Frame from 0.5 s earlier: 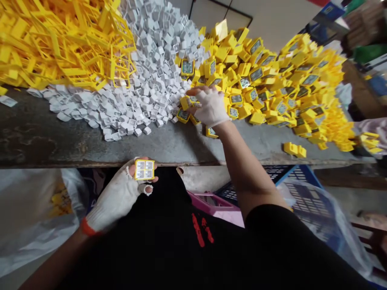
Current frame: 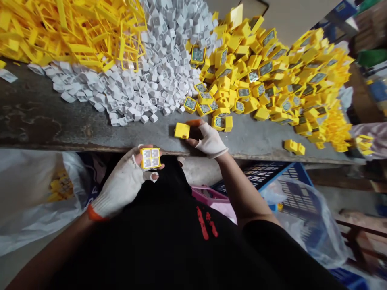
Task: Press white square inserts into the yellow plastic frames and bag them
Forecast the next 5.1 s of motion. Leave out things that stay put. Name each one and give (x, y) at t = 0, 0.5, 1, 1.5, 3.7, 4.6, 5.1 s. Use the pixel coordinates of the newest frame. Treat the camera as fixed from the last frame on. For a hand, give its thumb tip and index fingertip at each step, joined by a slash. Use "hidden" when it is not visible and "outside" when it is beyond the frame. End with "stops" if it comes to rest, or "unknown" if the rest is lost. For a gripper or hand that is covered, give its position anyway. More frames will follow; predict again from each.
yellow four-slot frame: (151, 158) (148, 160) (146, 160) (143, 166) hidden hidden hidden
yellow plastic housing: (182, 130) (182, 133) (157, 156) (155, 163) hidden hidden hidden
yellow four-slot frame: hidden hidden hidden hidden hidden (132, 157) (142, 155)
left hand: (150, 155)/(148, 149) (146, 155)/(148, 152) (144, 152)/(147, 145) (148, 161)/(148, 154) (78, 152)/(86, 147) (126, 148)/(133, 143) (137, 148)/(143, 143)
right hand: (184, 140)/(184, 123) (182, 141)/(172, 127) (153, 174)/(145, 144) (152, 183)/(144, 152) (146, 39)/(142, 42) (154, 123)/(151, 119) (153, 154)/(155, 144)

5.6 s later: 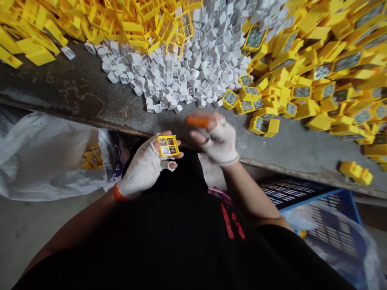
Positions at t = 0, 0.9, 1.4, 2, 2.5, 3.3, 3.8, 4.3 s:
yellow four-slot frame: (169, 146) (172, 149) (176, 161) (156, 149) (164, 148) (166, 150) (160, 147) (179, 162)
white square insert: (165, 151) (168, 153) (172, 164) (153, 153) (159, 152) (162, 154) (155, 150) hidden
white square insert: hidden (188, 142) (182, 158) (160, 144) (168, 144) (170, 145) (164, 144) hidden
white square insert: hidden hidden hidden hidden (191, 128) (163, 145) (159, 141) hidden
left hand: (166, 138)/(170, 135) (168, 138)/(173, 140) (177, 149)/(180, 155) (157, 143)/(157, 141) (162, 141)/(165, 141) (164, 143)/(166, 143) (153, 137)/(163, 140) (181, 154)/(188, 155)
right hand: (185, 133)/(178, 125) (185, 148)/(184, 142) (192, 165)/(180, 162) (177, 109)/(179, 108) (203, 127)/(199, 117) (174, 126)/(171, 123) (179, 135)/(174, 137) (193, 172)/(180, 169)

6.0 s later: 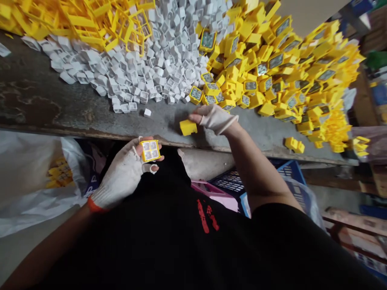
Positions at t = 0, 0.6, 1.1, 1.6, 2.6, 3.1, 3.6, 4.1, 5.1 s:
yellow plastic housing: (188, 127) (187, 126) (154, 149) (141, 152) (112, 152) (90, 152) hidden hidden hidden
white square insert: (148, 112) (148, 112) (148, 112) (148, 112) (148, 112) (148, 112) (148, 112) (148, 112) (132, 147)
left hand: (148, 144)/(149, 141) (151, 143)/(153, 142) (148, 139)/(153, 136) (160, 158)/(149, 139) unknown
right hand: (183, 119)/(191, 124) (184, 134)/(176, 118) (160, 163)/(146, 136) (149, 165)/(141, 142) unknown

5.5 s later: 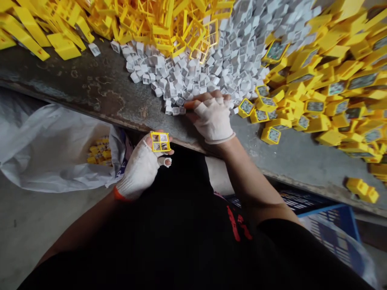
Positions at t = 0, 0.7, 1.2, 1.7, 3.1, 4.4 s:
yellow four-slot frame: (160, 142) (172, 150) (157, 140) (165, 152) (187, 154) (190, 160)
white square insert: (164, 138) (161, 136) (159, 135) hidden hidden (195, 158)
white square insert: (183, 110) (175, 154) (156, 145) hidden (182, 157) (186, 165)
white square insert: hidden hidden (177, 113) (164, 148) (184, 149) (187, 155)
left hand: (156, 132)/(160, 133) (179, 160)/(169, 136) (155, 135)/(157, 133) (166, 146)/(170, 143) (179, 152)/(193, 146) (191, 156)/(189, 152)
right hand: (184, 112)/(183, 109) (178, 156)/(178, 153) (174, 116)/(175, 117) (166, 149)/(165, 148) (206, 165)/(193, 156) (263, 96)/(267, 87)

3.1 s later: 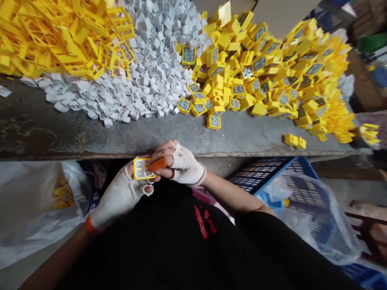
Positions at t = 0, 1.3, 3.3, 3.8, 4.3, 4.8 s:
yellow four-slot frame: (144, 168) (139, 176) hidden hidden hidden hidden
white square insert: (140, 173) (137, 182) hidden hidden hidden hidden
white square insert: (139, 164) (134, 172) hidden hidden hidden hidden
white square insert: (148, 172) (144, 180) hidden hidden hidden hidden
yellow plastic housing: hidden (199, 88) (125, 180) (96, 186) (71, 192) hidden
left hand: (137, 169)/(146, 159) (137, 172)/(137, 168) (134, 188)/(126, 173) (126, 158)/(146, 162) (55, 183)/(77, 178) (68, 171)/(80, 166)
right hand: (153, 175)/(146, 169) (193, 97)/(195, 89) (129, 191)/(135, 171) (64, 243)/(50, 198) (91, 116)/(91, 116) (109, 120)/(114, 119)

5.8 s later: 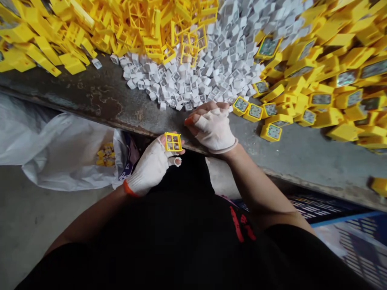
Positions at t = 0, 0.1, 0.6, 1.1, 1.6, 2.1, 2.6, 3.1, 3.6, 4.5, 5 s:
yellow four-slot frame: (174, 143) (174, 143) (168, 145) (171, 147) (171, 151) (166, 143) (168, 150) (158, 144) (156, 142) (165, 147) (170, 148)
white square insert: hidden hidden (189, 123) (190, 126) (168, 154) (162, 140) (159, 145) (156, 149) (152, 138) (163, 152) (168, 153)
white square insert: hidden hidden hidden hidden hidden (180, 128) (171, 138) (162, 148) (160, 143) (169, 150) (174, 151)
white square insert: hidden hidden hidden hidden hidden hidden hidden (178, 112) (175, 113) (160, 144) (166, 145)
left hand: (165, 135)/(172, 135) (165, 135)/(172, 135) (161, 138)/(168, 137) (163, 141)/(170, 141) (171, 146)/(174, 143) (161, 138)/(164, 136) (165, 142)/(166, 141) (152, 137)/(156, 139) (153, 134)/(153, 134) (162, 140)/(162, 137) (167, 141)/(167, 139)
right hand: (186, 122)/(184, 124) (188, 124)/(185, 125) (189, 123)/(187, 120) (192, 127)/(191, 116) (173, 150)/(168, 144) (180, 123)/(183, 127) (175, 152)/(173, 155) (180, 114)/(180, 113) (175, 115)/(174, 116) (191, 102)/(193, 103) (202, 124)/(196, 115)

